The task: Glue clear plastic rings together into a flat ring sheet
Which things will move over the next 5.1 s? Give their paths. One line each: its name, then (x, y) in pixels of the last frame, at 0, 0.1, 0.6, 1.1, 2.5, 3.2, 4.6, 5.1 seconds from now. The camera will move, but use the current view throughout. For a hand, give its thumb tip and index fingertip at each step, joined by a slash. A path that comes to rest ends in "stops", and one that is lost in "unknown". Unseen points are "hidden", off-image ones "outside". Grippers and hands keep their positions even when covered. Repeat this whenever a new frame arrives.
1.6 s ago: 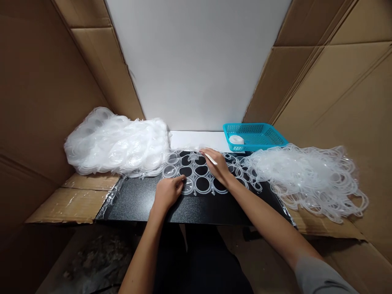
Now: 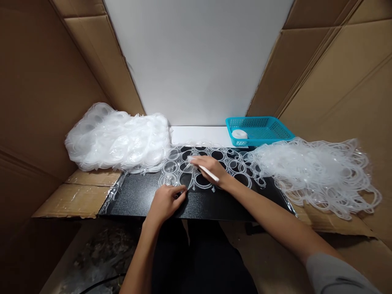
white pen-like tool: (208, 172) (213, 163) (207, 156) (222, 148) (212, 156) (211, 156) (221, 157) (213, 158)
clear plastic ring sheet: (201, 170) (202, 171) (202, 171) (203, 170) (191, 169) (193, 165) (199, 165) (198, 168)
small translucent plastic disc: (191, 160) (199, 152) (193, 158) (198, 158) (284, 98) hidden hidden hidden
left hand: (185, 192)/(188, 191) (185, 192)/(188, 191) (184, 190)/(187, 189) (192, 152)/(193, 150) (272, 110)/(278, 107) (281, 152)/(291, 150) (213, 195)/(211, 179) (234, 186)/(237, 178)
right hand: (196, 166)/(188, 165) (201, 156)/(194, 155) (196, 161)/(194, 163) (209, 145)/(202, 148) (203, 149)/(200, 151) (203, 150)/(201, 150) (213, 150)/(209, 151) (197, 161)/(195, 163)

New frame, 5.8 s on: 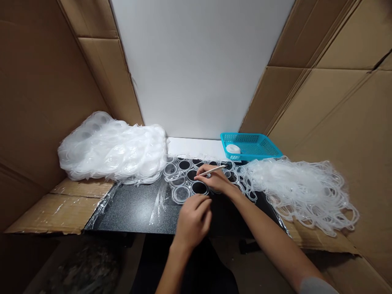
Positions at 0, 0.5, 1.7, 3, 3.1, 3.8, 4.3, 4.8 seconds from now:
white pen-like tool: (211, 170) (196, 176) (199, 184) (198, 196) (201, 189) (194, 183) (194, 182) (187, 188)
clear plastic ring sheet: (197, 179) (200, 181) (198, 185) (199, 185) (199, 185) (200, 190) stops
left hand: (206, 207)/(214, 201) (179, 209)/(184, 203) (180, 213)/(184, 209) (186, 215)/(188, 215) (186, 216)/(189, 216) (183, 209)/(186, 205) (182, 209)/(184, 204) (183, 207)/(183, 203)
right hand: (194, 179)/(196, 179) (183, 193)/(186, 194) (184, 191)/(181, 192) (182, 188)/(179, 186) (188, 178)/(184, 177) (181, 193)/(178, 194) (181, 191)/(179, 193) (178, 191)/(172, 194)

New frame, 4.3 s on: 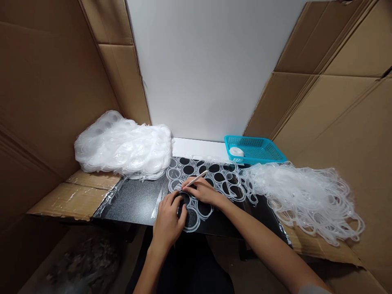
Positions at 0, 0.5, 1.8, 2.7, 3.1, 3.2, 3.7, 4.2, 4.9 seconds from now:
white pen-like tool: (195, 180) (189, 185) (190, 182) (199, 174) (187, 180) (187, 178) (187, 173) stops
clear plastic ring sheet: (201, 187) (201, 188) (200, 188) (196, 196) stops
left hand: (183, 204)/(185, 200) (184, 202)/(184, 199) (188, 205)/(189, 200) (186, 222)/(188, 224) (172, 195)/(174, 188) (172, 192)/(173, 186) (174, 192)/(174, 187) (172, 195)/(173, 188) (173, 197)/(175, 190)
right hand: (183, 188)/(180, 190) (180, 187)/(175, 189) (178, 182)/(174, 183) (187, 167)/(181, 164) (173, 185)/(170, 186) stops

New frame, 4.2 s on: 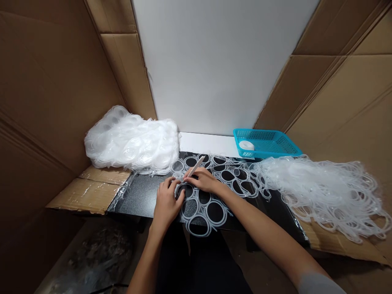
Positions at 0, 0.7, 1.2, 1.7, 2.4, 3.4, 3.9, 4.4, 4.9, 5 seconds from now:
white pen-like tool: (195, 167) (196, 169) (195, 179) (195, 166) (194, 192) (188, 153) (196, 152) (192, 157) (334, 132) (365, 141)
clear plastic ring sheet: (207, 190) (207, 190) (207, 190) (207, 189) (207, 189) (208, 192) (209, 190) (210, 191) (205, 181) (205, 178)
single clear plastic ring: hidden hidden hidden hidden hidden hidden (177, 177) (177, 179) (287, 137) (330, 136)
left hand: (182, 189)/(182, 182) (182, 191)/(184, 184) (182, 192)/(184, 185) (180, 191)/(184, 188) (181, 191)/(184, 187) (181, 191)/(185, 190) (178, 188)/(172, 183) (182, 180)/(173, 185) (191, 182)/(190, 172) (197, 187)/(197, 174)
right hand: (184, 179)/(182, 181) (183, 178)/(182, 181) (183, 182)/(181, 183) (184, 178)/(183, 180) (182, 184)/(178, 184) (184, 150)/(180, 151) (180, 163)/(176, 168) (181, 173)/(176, 177) (298, 134)/(284, 138) (334, 137)/(318, 142)

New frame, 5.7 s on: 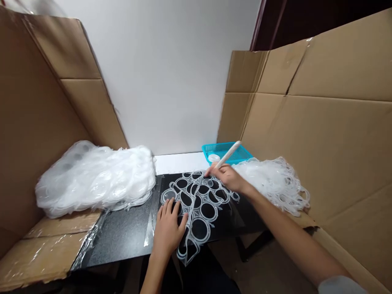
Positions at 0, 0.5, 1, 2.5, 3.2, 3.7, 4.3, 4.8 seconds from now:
white pen-like tool: (227, 155) (185, 178) (179, 183) (184, 195) (167, 182) (180, 178) (172, 202) (176, 205)
left hand: (184, 214)/(181, 203) (174, 214)/(175, 207) (175, 214)/(177, 210) (180, 217)/(178, 209) (180, 219)/(177, 209) (165, 206)/(162, 200) (161, 199)/(163, 197) (162, 199)/(162, 196)
right hand: (208, 168)/(205, 177) (172, 193)/(173, 193) (169, 199)/(170, 200) (171, 203)/(167, 205) (160, 183)/(158, 184) (165, 189)/(165, 193) (168, 191)/(161, 190) (166, 195)/(165, 196)

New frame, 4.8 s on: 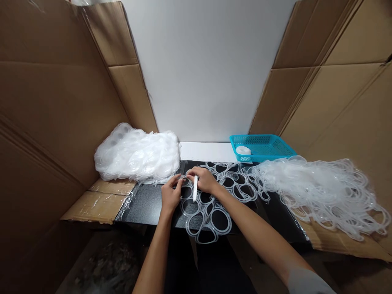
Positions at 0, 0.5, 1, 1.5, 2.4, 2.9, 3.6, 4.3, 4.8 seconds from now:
white pen-like tool: (195, 188) (203, 182) (199, 192) (197, 188) (220, 167) (354, 180) (303, 176) (217, 187) (278, 172)
clear plastic ring sheet: (213, 199) (213, 200) (213, 200) (213, 199) (207, 198) (201, 185) (197, 176) (193, 179) (193, 180)
left hand: (183, 179)/(183, 177) (183, 179)/(182, 177) (186, 181)/(188, 182) (184, 178)/(186, 180) (177, 176)/(178, 181) (177, 152)/(176, 153) (192, 156)/(192, 155) (213, 200)/(210, 203) (212, 200)/(208, 205)
right hand: (187, 176)/(186, 178) (193, 171)/(190, 170) (182, 185)/(181, 180) (188, 176)/(187, 177) (215, 155)/(215, 157) (345, 171)/(338, 174) (301, 158)/(296, 161) (215, 178)/(215, 177) (274, 166)/(271, 164)

